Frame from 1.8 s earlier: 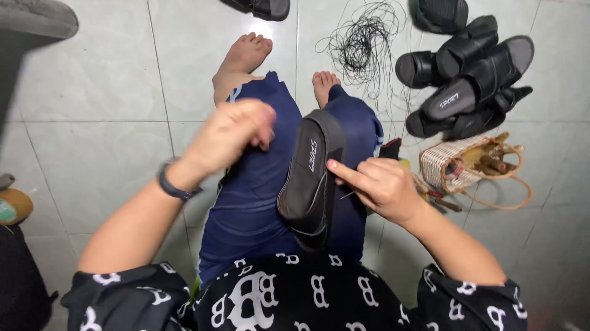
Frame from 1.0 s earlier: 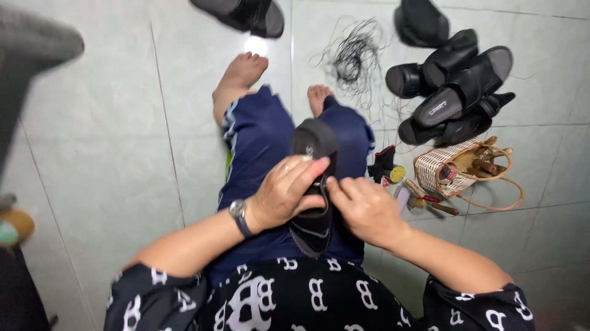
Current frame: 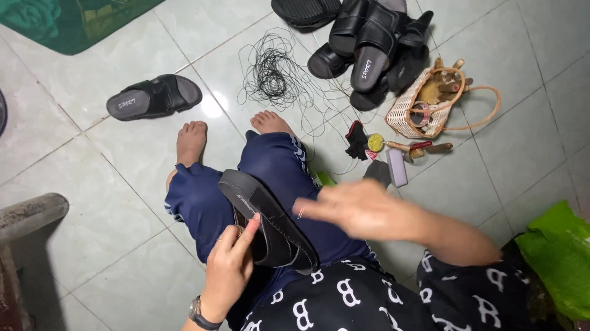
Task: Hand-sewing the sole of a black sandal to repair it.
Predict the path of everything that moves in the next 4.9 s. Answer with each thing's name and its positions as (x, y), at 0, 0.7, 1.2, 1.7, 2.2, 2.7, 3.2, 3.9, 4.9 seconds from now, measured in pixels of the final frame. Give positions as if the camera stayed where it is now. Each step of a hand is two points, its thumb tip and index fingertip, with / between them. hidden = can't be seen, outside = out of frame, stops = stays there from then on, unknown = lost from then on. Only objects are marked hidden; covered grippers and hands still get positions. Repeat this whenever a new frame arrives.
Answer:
black slide sandal: (269, 222) (265, 227) (253, 222) (243, 226) (248, 221) (227, 220) (241, 231) (257, 223) (244, 230)
wooden-handled sewing awl: hidden (374, 178) (284, 231) (288, 204) (285, 205) hidden hidden hidden (321, 233)
black sewing thread: hidden hidden hidden (235, 228) (197, 229) (184, 233) hidden hidden hidden
left hand: (239, 246)/(255, 216) (123, 268)/(122, 237) (235, 259)/(255, 266) (233, 224)/(217, 206) (256, 231)/(241, 212) (244, 231)/(242, 205) (253, 248)/(241, 245) (256, 221)/(256, 204) (230, 231)/(242, 217)
right hand: (340, 207)/(297, 204) (394, 142)/(400, 150) (272, 217)/(251, 209) (286, 211)/(265, 208) (282, 210)/(263, 208) (286, 212)/(274, 205) (306, 205)/(298, 201) (306, 206)/(284, 203) (303, 246)/(301, 245)

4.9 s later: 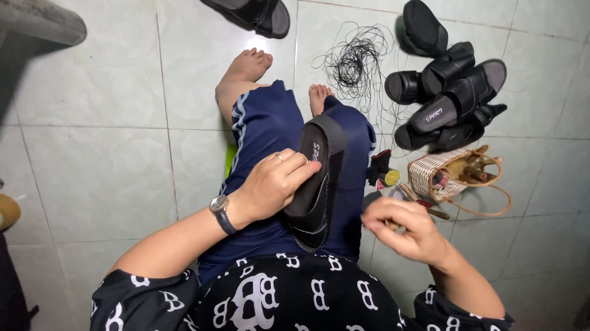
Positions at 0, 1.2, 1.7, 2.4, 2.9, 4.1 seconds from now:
wooden-handled sewing awl: (393, 226) hidden (354, 198) (362, 180) (331, 177) hidden
left hand: (305, 174)/(316, 169) (217, 120)/(217, 106) (319, 191)/(316, 205) (321, 194)/(329, 156) (332, 193)/(331, 149) (304, 180)/(326, 169)
right hand: (367, 227)/(363, 226) (480, 148)/(486, 142) (358, 179)/(338, 163) (357, 186)/(337, 173) (344, 185)/(335, 172) (348, 211)/(329, 201)

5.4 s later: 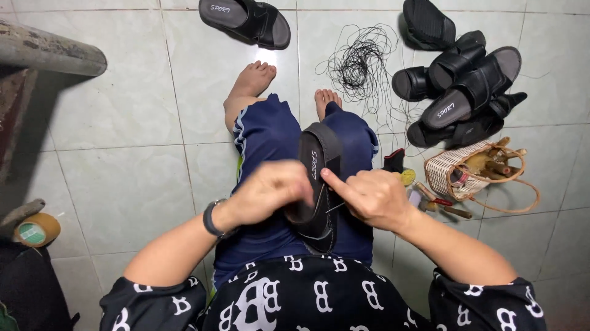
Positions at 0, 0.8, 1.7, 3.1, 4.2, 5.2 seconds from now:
black slide sandal: (316, 186) (318, 183) (311, 193) (326, 190) (314, 191) (312, 168)
wooden-handled sewing awl: (343, 204) (357, 180) hidden (367, 223) (377, 220) (345, 186)
left hand: (303, 179)/(310, 195) (322, 191)/(325, 163) (332, 198)/(339, 164) (337, 208)/(342, 170) (307, 191)/(312, 185) (306, 148)/(308, 163)
right hand: (346, 185)/(326, 170) (358, 187)/(335, 174) (354, 184)/(342, 174) (367, 222)/(350, 218) (359, 228)/(359, 225) (336, 170)/(324, 154)

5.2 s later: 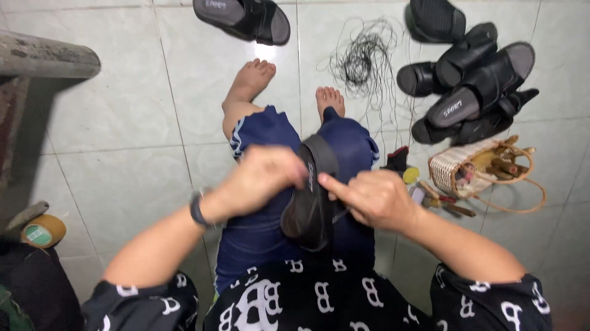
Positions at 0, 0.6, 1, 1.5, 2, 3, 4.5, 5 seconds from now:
black slide sandal: (312, 191) (312, 201) (312, 202) (305, 202) (312, 205) (314, 209) (319, 209) (319, 205)
wooden-handled sewing awl: (346, 212) (356, 201) (352, 195) hidden hidden hidden (363, 212) (465, 214)
black sewing thread: hidden (233, 160) hidden hidden hidden hidden (333, 210) (327, 209)
left hand: (305, 177)/(307, 192) (169, 134)/(170, 121) (317, 211)/(320, 178) (326, 212)/(326, 173) (327, 218)/(318, 180) (317, 209)/(317, 196) (309, 223)/(317, 188) (325, 229)/(335, 202)
right hand: (336, 195)/(324, 179) (354, 207)/(341, 195) (356, 204)/(336, 189) (348, 199)/(329, 180) (335, 205)/(332, 191) (382, 220)/(349, 197) (349, 214)/(345, 217) (325, 208)/(325, 210)

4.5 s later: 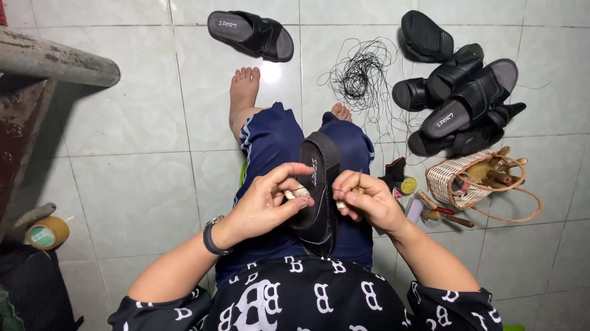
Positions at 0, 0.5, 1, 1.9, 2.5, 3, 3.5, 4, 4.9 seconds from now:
wooden-handled sewing awl: (358, 193) (452, 193) (561, 193) (427, 183) (351, 177) (332, 178) (330, 179) (343, 181) (367, 184)
black sewing thread: (330, 190) (325, 190) (265, 166) hidden hidden hidden hidden hidden (308, 174)
left hand: (308, 202)/(315, 169) (322, 206)/(332, 180) (207, 129)/(201, 126) (328, 196)/(332, 184) (321, 191)/(321, 164) (320, 188)/(317, 171) (314, 184)/(310, 169) (330, 191)/(321, 156) (276, 153)/(282, 144)
right hand: (345, 195)/(342, 199) (323, 191)/(323, 193) (548, 171)/(547, 170) (341, 188)/(333, 168) (357, 183)/(336, 172) (343, 185)/(334, 174) (337, 189)/(330, 173) (347, 201)/(342, 184) (361, 184)/(360, 157)

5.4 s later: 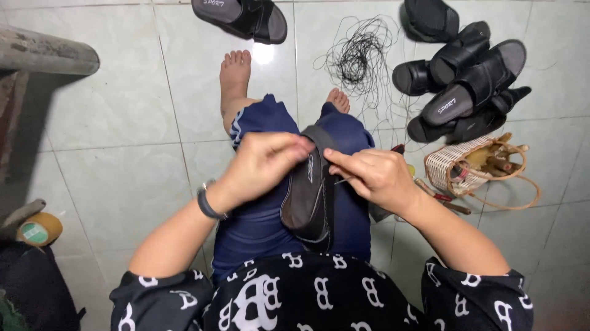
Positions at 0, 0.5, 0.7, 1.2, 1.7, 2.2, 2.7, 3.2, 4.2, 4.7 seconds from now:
wooden-handled sewing awl: (350, 180) (356, 175) (356, 178) (358, 182) (361, 187) (364, 192) (355, 196) (358, 201) (535, 181) (355, 191)
black sewing thread: (297, 173) (286, 166) hidden hidden hidden (329, 191) (325, 195) (325, 195) (266, 154) hidden
left hand: (308, 158)/(313, 157) (244, 144)/(238, 118) (321, 187)/(319, 162) (318, 198)/(311, 197) (334, 190)/(337, 174) (313, 203)/(312, 157) (320, 207)/(320, 164) (318, 208)/(320, 168) (200, 120)/(194, 128) (315, 188)/(321, 202)
right hand: (337, 169)/(328, 154) (355, 182)/(336, 169) (357, 183)/(338, 170) (344, 183)/(338, 172) (382, 193)/(353, 171) (344, 199)/(342, 193) (339, 197)/(333, 200) (333, 196)/(329, 198) (555, 164)/(548, 166) (352, 172)/(339, 154)

